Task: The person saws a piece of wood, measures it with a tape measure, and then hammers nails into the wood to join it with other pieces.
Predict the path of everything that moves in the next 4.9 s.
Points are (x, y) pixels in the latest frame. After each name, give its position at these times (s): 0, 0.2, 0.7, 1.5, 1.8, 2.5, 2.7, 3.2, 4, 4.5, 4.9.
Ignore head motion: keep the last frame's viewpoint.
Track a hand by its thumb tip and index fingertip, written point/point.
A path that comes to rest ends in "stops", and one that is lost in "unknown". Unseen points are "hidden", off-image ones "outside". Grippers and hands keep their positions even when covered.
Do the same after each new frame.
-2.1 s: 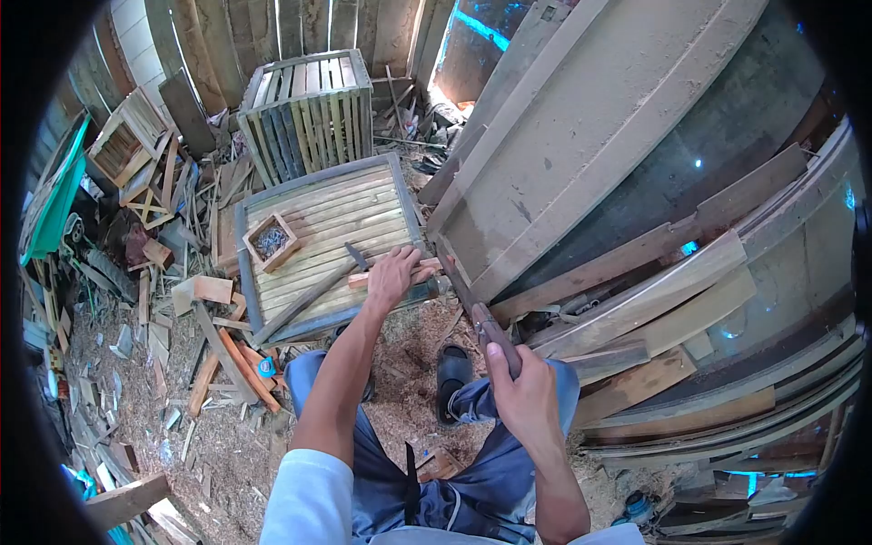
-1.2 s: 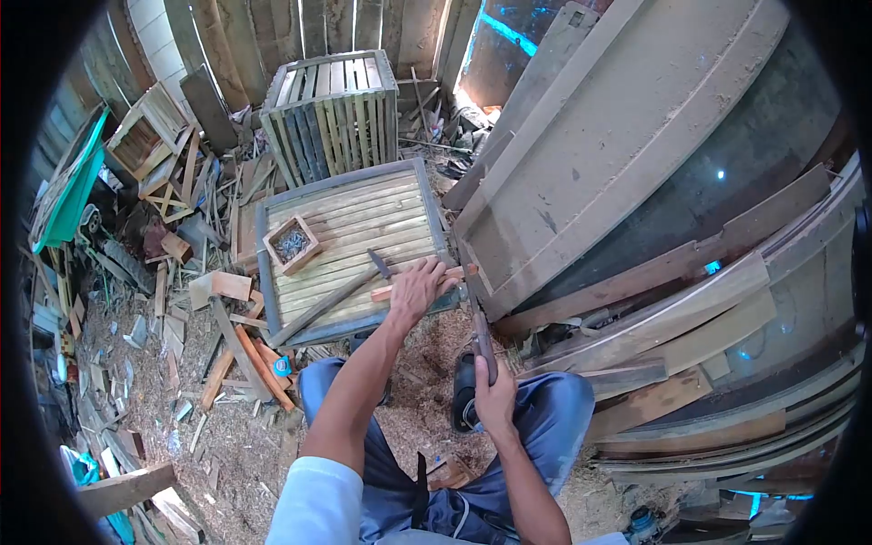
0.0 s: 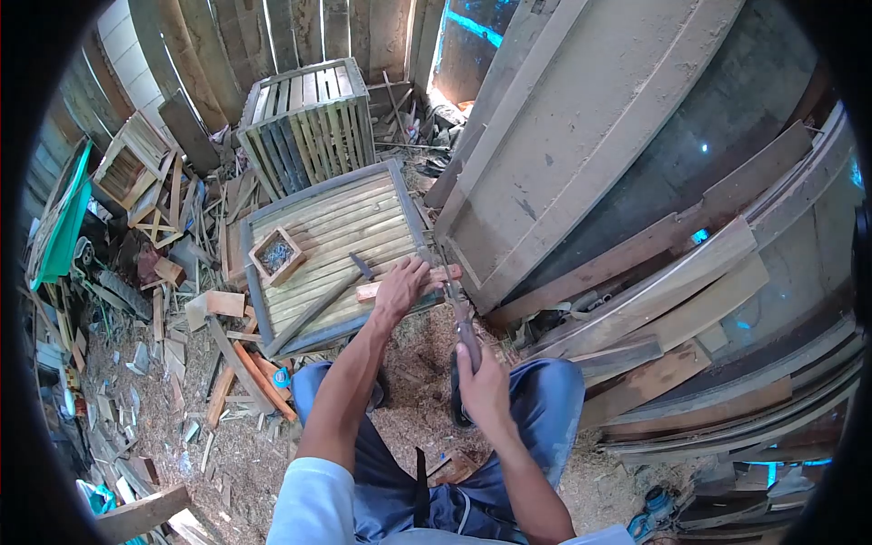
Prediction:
hand saw with brown handle: (456, 302) (456, 306) (454, 311) (439, 298) (454, 311) (475, 290) (474, 298) (467, 303) (452, 295) (463, 293) (461, 292)
right hand: (462, 347)/(473, 358) (457, 365)/(465, 373) (452, 365)/(465, 371) (433, 337)/(455, 337) (454, 377)/(467, 373) (502, 327)/(498, 340) (502, 341)/(501, 352) (498, 352)/(498, 362) (475, 345)/(480, 361) (482, 344)/(485, 349) (475, 344)/(468, 357)

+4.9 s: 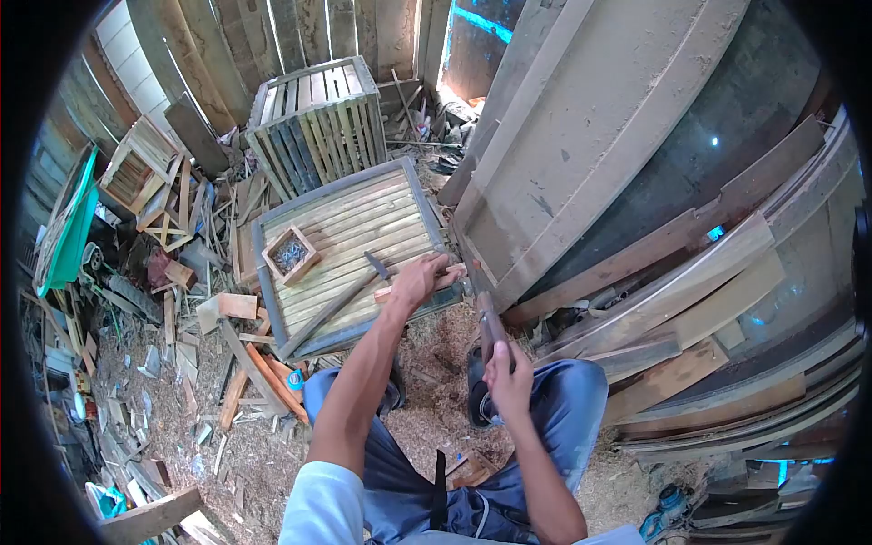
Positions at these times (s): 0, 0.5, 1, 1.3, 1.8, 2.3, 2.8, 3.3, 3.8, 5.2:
hand saw with brown handle: (481, 292) (479, 290) (494, 299) (495, 299) (490, 298) (480, 282) (466, 261) (468, 284) (473, 301) (472, 299)
left hand: (459, 273)/(439, 271) (458, 267)/(433, 269) (461, 283)/(446, 267) (456, 287)/(442, 268) (439, 257)/(428, 236) (433, 263)/(424, 234) (433, 258)/(419, 228) (432, 261)/(416, 228) (434, 261)/(419, 227) (432, 263)/(423, 235)
right hand: (497, 345)/(489, 358) (490, 347)/(487, 358) (517, 342)/(521, 363) (522, 346)/(522, 364) (518, 346)/(523, 364) (510, 312)/(518, 337) (462, 282)/(475, 308) (471, 332)/(481, 345) (471, 357)/(476, 364) (492, 348)/(497, 360)

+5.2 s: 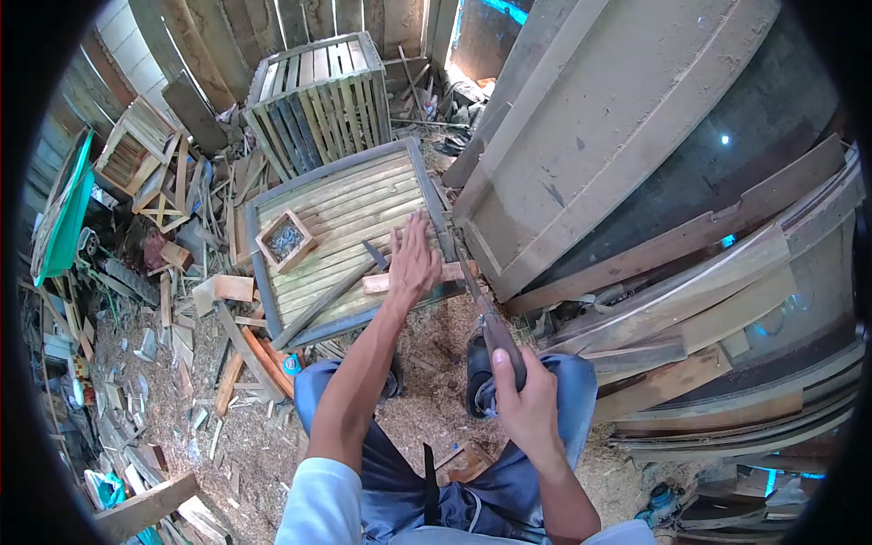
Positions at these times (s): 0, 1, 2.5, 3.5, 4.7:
hand saw with brown handle: (480, 300) (477, 254) (496, 290) (484, 273) (459, 235)
right hand: (499, 355)/(503, 366) (491, 269)/(498, 289) (538, 366)/(540, 372) (518, 317)/(531, 335) (467, 220)/(493, 243)

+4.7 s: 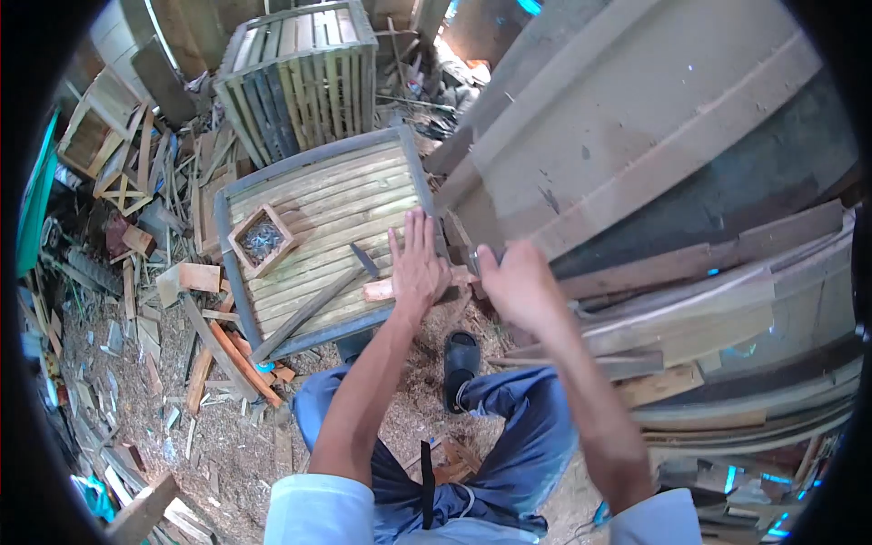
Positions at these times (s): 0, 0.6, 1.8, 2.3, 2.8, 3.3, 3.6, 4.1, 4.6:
hand saw with brown handle: (470, 256) (466, 257) (504, 298) (489, 268) (465, 246) (478, 250) (472, 282) (512, 282) (522, 313)
right hand: (482, 244)/(503, 266) (480, 283)/(485, 295) (536, 353)/(535, 370) (520, 309)/(515, 324) (472, 254)/(474, 269) (516, 286)/(506, 312) (498, 313)/(490, 334) (533, 321)/(520, 345) (543, 364)/(528, 377)

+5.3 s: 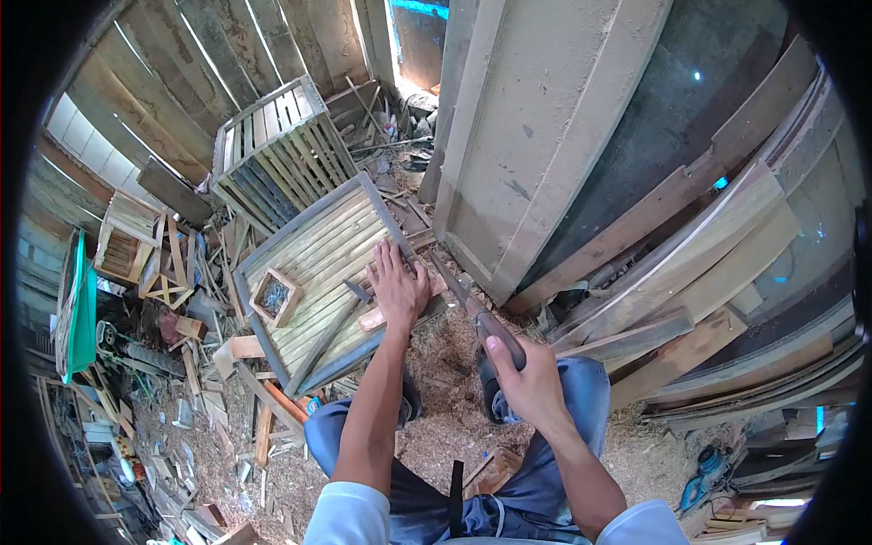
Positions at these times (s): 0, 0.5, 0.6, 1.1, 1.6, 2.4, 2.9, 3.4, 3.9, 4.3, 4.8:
hand saw with brown handle: (466, 300) (450, 293) (443, 284) (445, 285) (444, 297) (464, 260) (468, 264) (447, 242) (382, 232) (387, 253) (383, 260)
short orange-brown wooden slat: (402, 304) (403, 305) (403, 306) (404, 305) (405, 305) (397, 303) (406, 295) (363, 284) (343, 295) (345, 298) (419, 243)
left hand: (416, 265)/(393, 244) (415, 266)/(390, 244) (416, 266)/(392, 244) (416, 266)/(391, 246) (418, 268)/(391, 248) (417, 267)/(395, 249) (420, 313)/(408, 282) (344, 284)/(355, 284) (313, 299)/(319, 285) (313, 304)/(293, 280) (356, 266)/(336, 263)
right hand: (493, 339)/(499, 360) (469, 330)/(486, 355) (455, 311)/(472, 334) (466, 314)/(478, 341) (454, 328)/(471, 347) (471, 285)/(490, 291) (486, 268)/(502, 284) (445, 285)/(460, 283) (430, 243)/(418, 259) (421, 286)/(438, 283) (447, 251)/(445, 258)

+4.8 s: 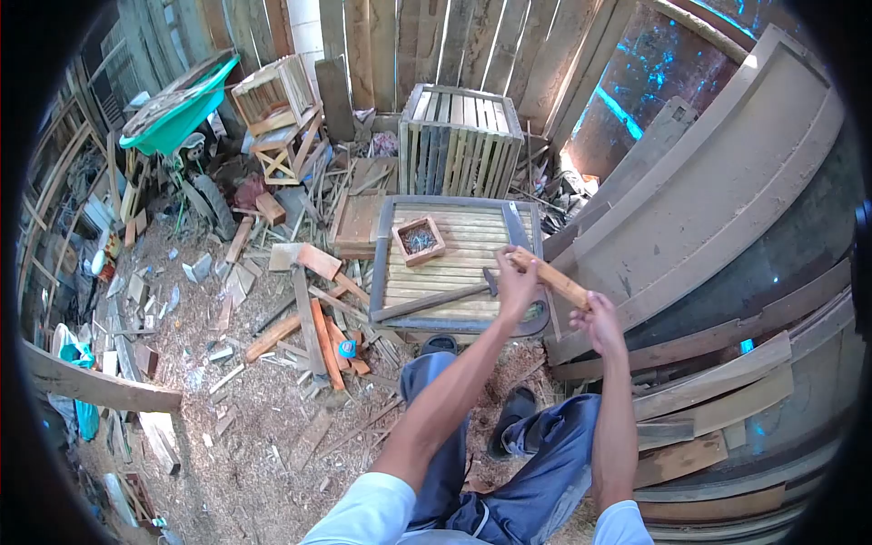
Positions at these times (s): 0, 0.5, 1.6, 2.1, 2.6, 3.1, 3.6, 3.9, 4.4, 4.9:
short orange-brown wooden slat: (553, 278) (553, 275) (395, 278) (409, 280) stops
blue tape measure: (347, 349) (347, 349) (347, 349) (347, 349) (347, 349) (350, 349) (333, 339) (366, 321) (433, 265) (493, 250)
left hand: (535, 260)/(517, 249) (522, 262)/(515, 254) (361, 308)/(360, 294) (340, 314)/(338, 304) (316, 366)/(318, 365) (349, 347)/(342, 347) (325, 326)/(328, 330) (351, 316)/(355, 320) (364, 276)/(361, 282) (357, 284)/(358, 287)
right hand: (591, 290)/(581, 295) (597, 296)/(605, 286) (439, 287)/(446, 252) (389, 286)/(388, 270) (373, 381)/(373, 373) (351, 358)/(349, 342) (315, 349)/(328, 335) (353, 338)/(364, 318) (423, 278)/(431, 260) (486, 260)/(497, 245)

